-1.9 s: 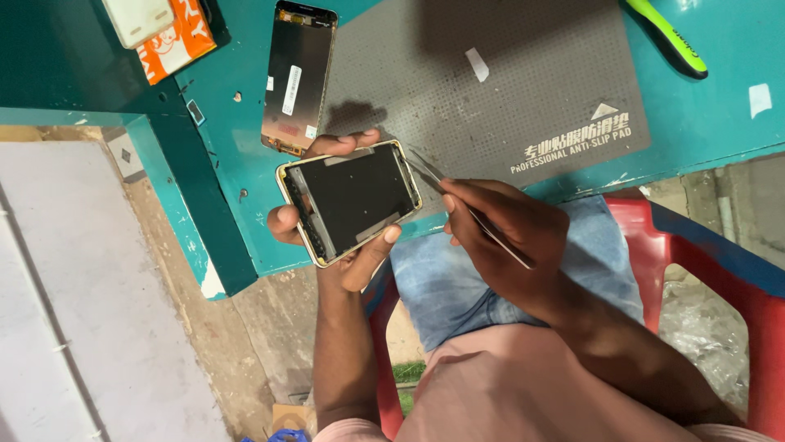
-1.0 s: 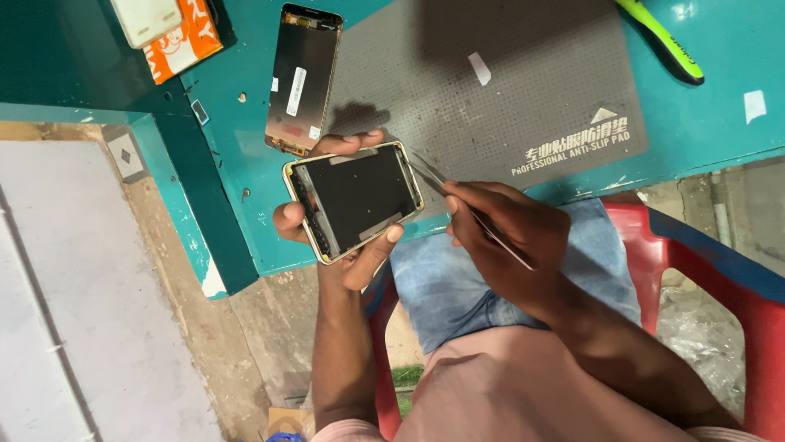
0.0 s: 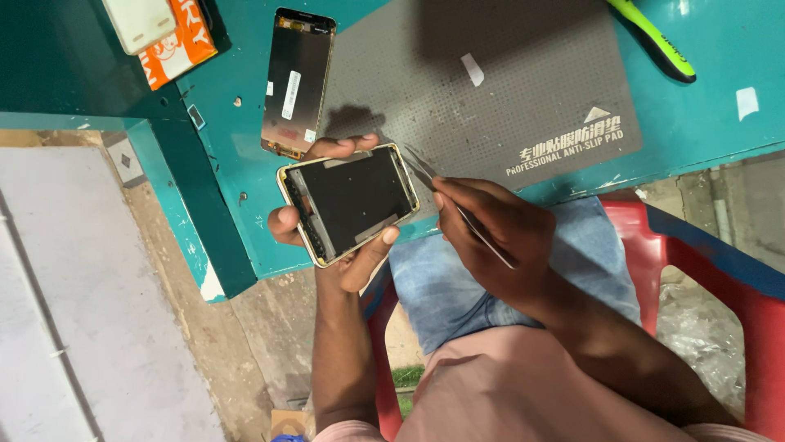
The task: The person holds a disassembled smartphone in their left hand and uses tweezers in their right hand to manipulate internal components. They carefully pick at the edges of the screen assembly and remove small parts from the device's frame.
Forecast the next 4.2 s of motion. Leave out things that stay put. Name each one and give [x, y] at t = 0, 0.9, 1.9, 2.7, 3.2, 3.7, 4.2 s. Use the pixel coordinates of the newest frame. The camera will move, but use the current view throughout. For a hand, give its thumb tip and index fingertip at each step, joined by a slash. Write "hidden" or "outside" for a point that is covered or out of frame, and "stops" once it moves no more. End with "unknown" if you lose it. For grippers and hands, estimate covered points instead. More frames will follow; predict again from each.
metal tweezers: [457, 206] [452, 197] [465, 189] stops
right hand: [439, 201]/[439, 178] [430, 193]/[435, 165] [443, 184]/[439, 162] [442, 182]/[438, 162] [440, 183]/[438, 161] [438, 182]/[436, 160] [444, 178]/[441, 158]

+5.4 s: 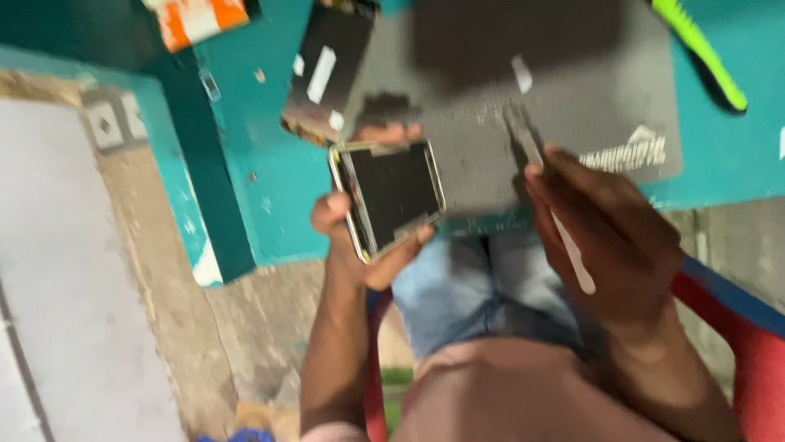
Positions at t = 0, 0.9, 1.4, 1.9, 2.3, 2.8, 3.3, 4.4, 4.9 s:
gold-edged smartphone body: [389, 198] [386, 189] [387, 192] [386, 191] [386, 190] [389, 192] [392, 190] [423, 170] [415, 136]
metal tweezers: [548, 200] [506, 201] [488, 210] [487, 195] [490, 195] [489, 197] [494, 207] [511, 232] [472, 222]
left hand: [434, 221]/[340, 189] [437, 213]/[340, 183] [438, 217]/[340, 185] [438, 217]/[338, 188] [438, 217]/[336, 185] [439, 220]/[339, 187] [439, 216]/[344, 184] [421, 175]/[375, 63] [446, 243]/[388, 47]
right hand: [528, 183]/[530, 162] [485, 195]/[491, 169] [473, 197]/[477, 179] [465, 190]/[472, 167] [468, 192]/[476, 170] [464, 191]/[473, 167] [465, 196]/[472, 178] [491, 244]/[495, 213] [453, 223]/[457, 206]

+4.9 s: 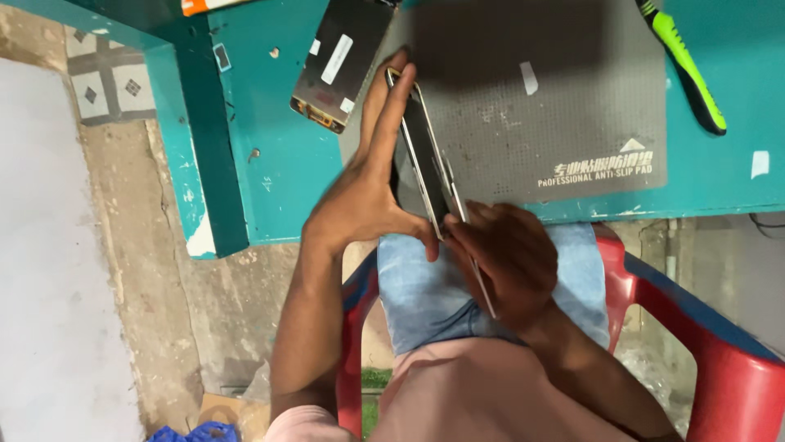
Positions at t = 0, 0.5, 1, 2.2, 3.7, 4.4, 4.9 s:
gold-edged smartphone body: [421, 153] [417, 171] [417, 167] [415, 170] [420, 176] [420, 175] [416, 169]
metal tweezers: [466, 233] [488, 253] [494, 281] [474, 234] [468, 158] [473, 163] [479, 157]
left hand: [440, 254]/[406, 75] [444, 255]/[394, 92] [448, 254]/[387, 92] [447, 256]/[391, 91] [448, 262]/[391, 90] [447, 257]/[368, 87] [443, 258]/[368, 84]
right hand: [449, 234]/[455, 217] [464, 263]/[481, 229] [483, 277]/[490, 253] [464, 226]/[464, 204] [450, 148]/[450, 121] [447, 150]/[445, 118] [454, 145]/[452, 114]

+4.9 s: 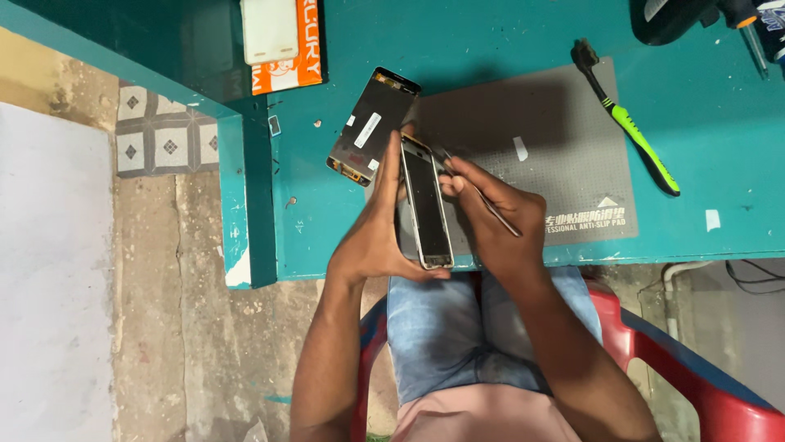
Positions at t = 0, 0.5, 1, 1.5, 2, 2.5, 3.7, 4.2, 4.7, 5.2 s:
gold-edged smartphone body: [426, 203] [414, 222] [416, 218] [406, 222] [403, 221] [403, 223] [402, 212] stops
metal tweezers: [478, 194] [460, 253] [455, 247] [517, 247] [567, 249] [599, 259] [563, 268] [480, 276] [472, 270] [472, 270]
left hand: [448, 281]/[389, 133] [368, 210]/[427, 176] [446, 269]/[389, 162] [440, 274]/[379, 178] [435, 276]/[366, 178] [443, 271]/[360, 181] [443, 256]/[352, 172] [442, 264]/[367, 173] [446, 264]/[382, 193] [445, 267]/[377, 197]
right hand: [458, 184]/[456, 160] [434, 280]/[438, 245] [445, 259]/[447, 221] [508, 243]/[513, 216] [565, 232]/[543, 245] [592, 245]/[588, 246] [547, 267]/[557, 233] [468, 284]/[475, 249] [456, 266]/[461, 241] [457, 263]/[457, 239]

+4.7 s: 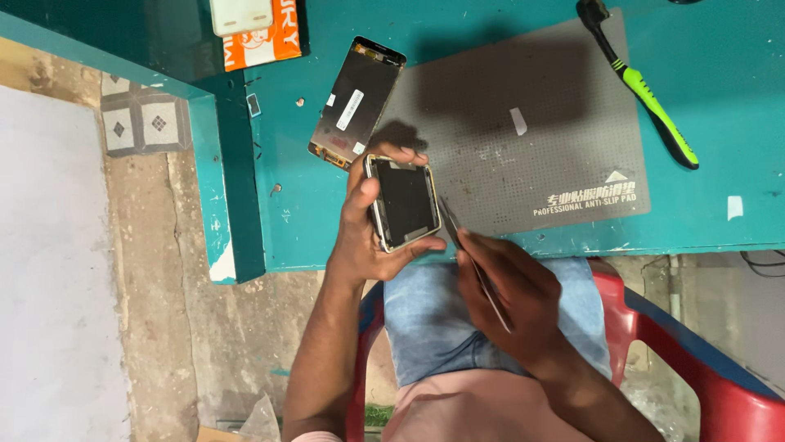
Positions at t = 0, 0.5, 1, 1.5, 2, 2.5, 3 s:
gold-edged smartphone body: [404, 203] [402, 205] [403, 198] [375, 208] [387, 206] [384, 212] [392, 221]
metal tweezers: [475, 264] [475, 264] [470, 248] [516, 156] stops
black bottle with needle nozzle: outside outside outside outside outside [537, 153] [519, 168]
left hand: [447, 255]/[373, 183] [446, 259]/[368, 188] [446, 251]/[368, 182] [423, 253]/[304, 190] [434, 261]/[340, 149] [429, 268]/[331, 155] [438, 279]/[343, 162]
right hand: [459, 256]/[464, 231] [460, 254]/[461, 228] [460, 244]/[462, 219] [556, 168]/[534, 126] outside [552, 164]/[536, 126] [550, 180]/[519, 149]

